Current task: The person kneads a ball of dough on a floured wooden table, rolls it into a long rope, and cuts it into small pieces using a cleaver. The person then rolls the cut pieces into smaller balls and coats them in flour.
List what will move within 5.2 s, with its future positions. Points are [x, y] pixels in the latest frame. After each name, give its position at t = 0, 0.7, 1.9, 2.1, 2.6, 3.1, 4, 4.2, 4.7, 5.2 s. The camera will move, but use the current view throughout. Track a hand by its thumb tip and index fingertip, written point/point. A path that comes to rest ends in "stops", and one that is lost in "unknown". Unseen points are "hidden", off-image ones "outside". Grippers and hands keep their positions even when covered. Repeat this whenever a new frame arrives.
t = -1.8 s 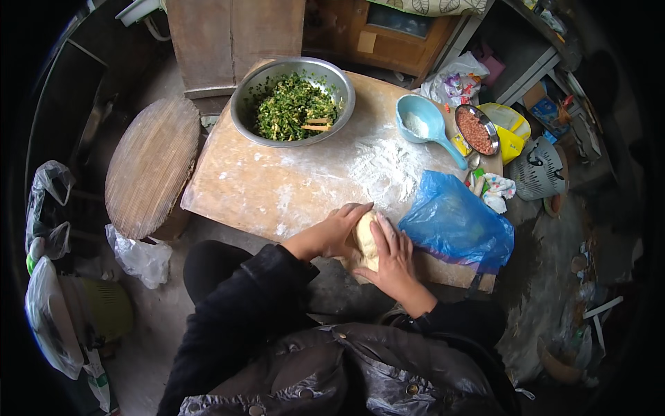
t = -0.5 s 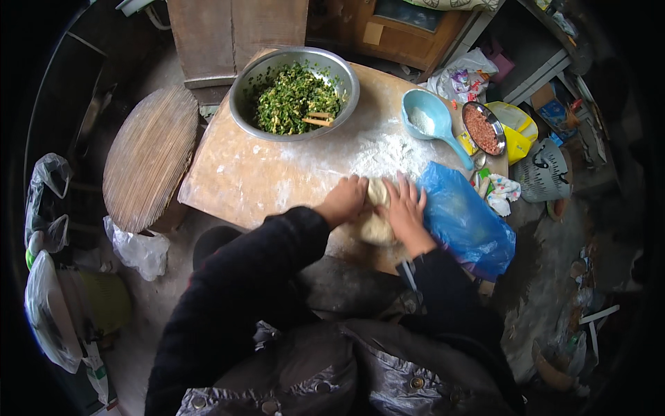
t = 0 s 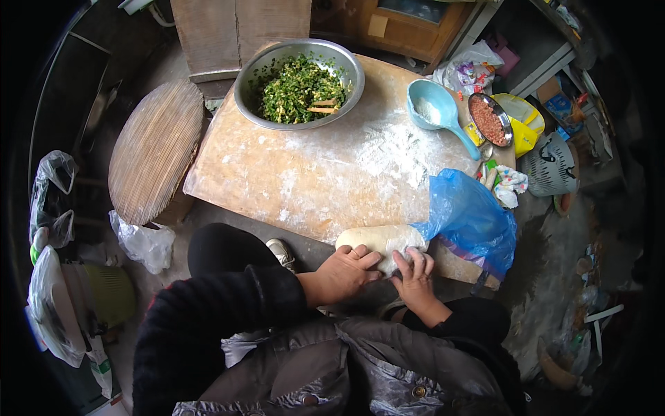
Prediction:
large lump of dough: [381, 244] [383, 239] [381, 235] [373, 194] [382, 212] [368, 186] [376, 185] [380, 186] [376, 195] [384, 202]
blue plastic bag: [470, 222] [470, 222] [470, 222] [470, 222] [470, 222] [470, 222] [490, 210] stops
left hand: [363, 285]/[380, 275] [366, 282]/[384, 269] [373, 282]/[393, 271] [372, 219]/[383, 206] [381, 253]/[398, 223] [368, 191]/[343, 181] [366, 174]/[353, 167] [371, 184]/[358, 158] [367, 231]/[368, 177] [374, 212]/[378, 174]
right hand: [392, 275]/[394, 252] [405, 262]/[410, 225] [395, 250]/[402, 221] [391, 207]/[391, 182] [397, 218]/[413, 191] [388, 196]/[391, 165] [494, 209]/[504, 188] [449, 182]/[463, 159] [375, 221]/[385, 181] [402, 193]/[415, 175]

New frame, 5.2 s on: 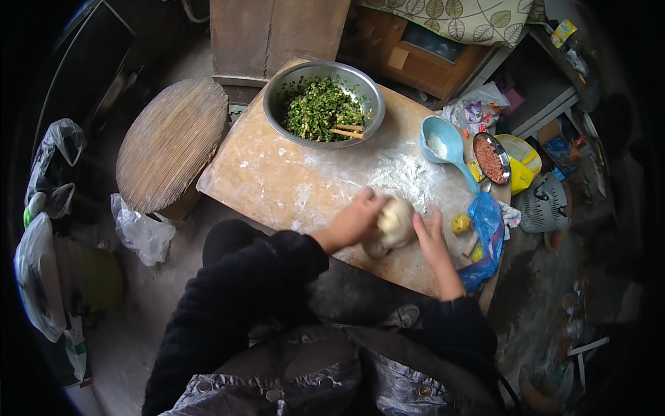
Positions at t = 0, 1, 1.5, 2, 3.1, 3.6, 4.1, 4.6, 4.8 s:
large lump of dough: [390, 225] [390, 255] [382, 202] [399, 247] [379, 246] [384, 222] [378, 231] [387, 242] [378, 246]
left hand: [379, 233]/[387, 198] [369, 288]/[389, 239] [380, 209]/[356, 169] [383, 272]/[404, 233] [368, 273]/[388, 230] [374, 227]/[393, 201] [371, 233]/[382, 205] [354, 272]/[383, 241] [369, 262]/[382, 226]
right hand: [408, 218]/[420, 203] [376, 279]/[402, 245] [381, 205]/[399, 174] [385, 264]/[421, 237] [363, 264]/[389, 222] [373, 235]/[391, 191] [367, 245]/[389, 209] [375, 287]/[396, 242] [366, 275]/[390, 239]

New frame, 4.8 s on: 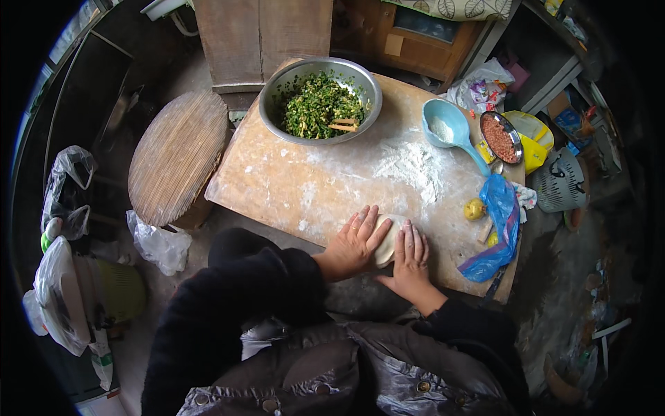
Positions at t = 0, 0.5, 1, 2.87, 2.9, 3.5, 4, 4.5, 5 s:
large lump of dough: [388, 239] [393, 200] [388, 239] [398, 237] [399, 235] [408, 218] [399, 204] [402, 231] [401, 207]
left hand: [379, 257]/[390, 218] [390, 222]/[399, 179] [377, 248]/[392, 220] [388, 253]/[405, 219] [388, 250]/[405, 217] [394, 241]/[405, 195] [390, 225]/[394, 180] [395, 267]/[419, 234] [384, 240]/[401, 197]
right hand: [378, 270]/[399, 231] [388, 218]/[402, 179] [381, 261]/[402, 223] [391, 257]/[413, 220] [392, 254]/[413, 217] [413, 237]/[431, 206] [394, 218]/[414, 182] [406, 275]/[422, 236] [398, 224]/[414, 190]

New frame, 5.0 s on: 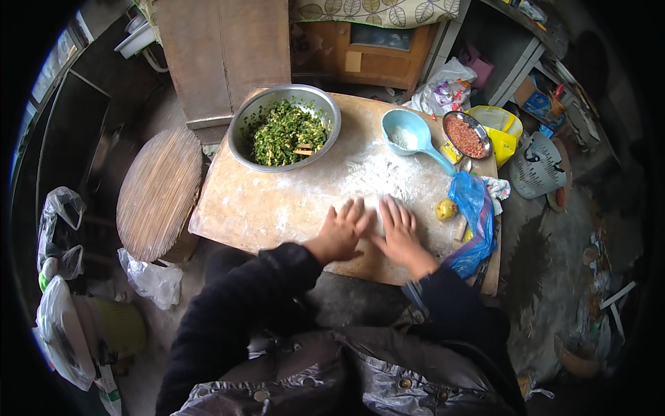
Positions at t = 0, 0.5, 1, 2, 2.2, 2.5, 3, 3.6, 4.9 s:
large lump of dough: [372, 218] [381, 214] [337, 199] [381, 208] [360, 193] [358, 186] [357, 192] [377, 224] [389, 227]
left hand: [359, 253]/[370, 210] [372, 232]/[382, 200] [333, 190]/[328, 188] [376, 243]/[393, 224] [356, 196]/[345, 181] [358, 207]/[338, 171] [355, 218]/[351, 179] [379, 238]/[361, 205] [387, 252]/[383, 235]
right hand: [371, 236]/[382, 201] [424, 212]/[425, 202] [356, 252]/[351, 236] [420, 233]/[423, 221] [416, 233]/[420, 221] [352, 270]/[346, 251] [411, 202]/[416, 190] [388, 213]/[390, 198] [486, 262]/[500, 254]

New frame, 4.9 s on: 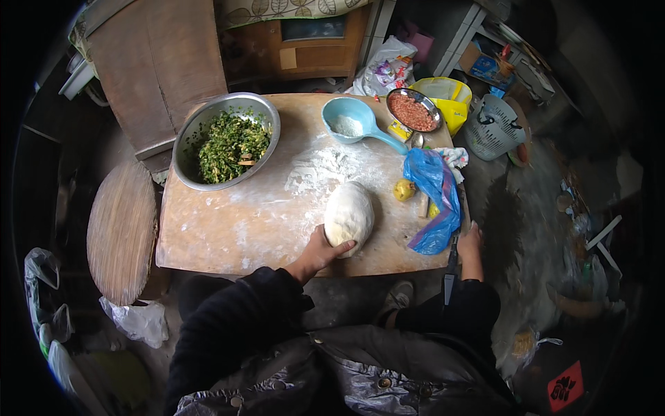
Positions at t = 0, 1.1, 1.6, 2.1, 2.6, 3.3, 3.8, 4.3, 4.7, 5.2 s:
large lump of dough: [349, 218] [366, 222] [366, 230] [364, 220] [361, 225] [363, 217] [362, 214] [356, 212] [356, 212] [361, 219]
smaller strip of dough: hidden hidden hidden hidden hidden hidden hidden [299, 225] [281, 215] [268, 217]
cleaver with a dark handle: [454, 248] [395, 197] [371, 212] [352, 207] [352, 202] [364, 229] [363, 228] [411, 204] [395, 215] [389, 211]
left hand: [353, 244]/[345, 228] [339, 218]/[334, 217] [350, 232]/[355, 214] [345, 234]/[347, 216] [336, 251]/[339, 232] [334, 254]/[337, 234] [345, 248]/[346, 223] [281, 221]/[284, 207] [264, 214]/[267, 198] [363, 213]/[383, 211]
right hand: [457, 232]/[470, 221] [418, 251]/[427, 240] [398, 263]/[407, 251] [386, 245]/[388, 234] [384, 242]/[388, 224] [404, 273]/[406, 255] [394, 263]/[397, 248] [426, 246]/[433, 233] [401, 253]/[404, 251] [404, 243]/[412, 235]

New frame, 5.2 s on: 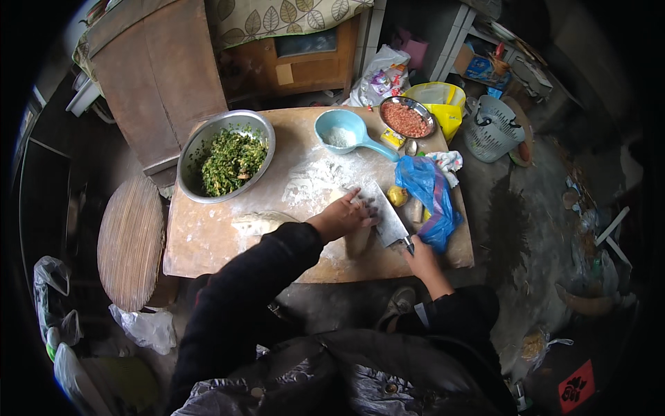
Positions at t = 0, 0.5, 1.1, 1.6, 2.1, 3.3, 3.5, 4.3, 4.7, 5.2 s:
large lump of dough: [357, 227] [335, 201] [327, 205] [386, 238] [377, 208] [486, 219] [487, 220] hidden hidden hidden
blue plastic bag: [430, 200] [426, 188] [459, 194] [428, 186] [394, 216] [471, 219] [474, 222] [444, 226] [443, 227] [450, 215]
wooden rolling pin: [418, 210] [418, 210] [418, 210] [418, 210] [418, 210] [418, 210] [418, 210] [420, 184] [420, 187] [317, 190]
left hand: [358, 221]/[377, 218] [343, 204]/[338, 183] [321, 193]/[328, 186] [393, 231]/[389, 208] [404, 234]/[389, 198] [446, 209]/[440, 209] [446, 223]/[441, 216] [411, 223]/[410, 202] [424, 216]/[414, 207] [296, 205]/[300, 206]
right hand: [402, 249]/[410, 241] [413, 224]/[431, 213] [485, 191]/[483, 186] [473, 197]/[462, 180] [401, 243]/[400, 219] [497, 229]/[485, 215] [493, 231]/[492, 218] [439, 232]/[459, 207] [449, 219]/[470, 212] [413, 215]/[422, 194]

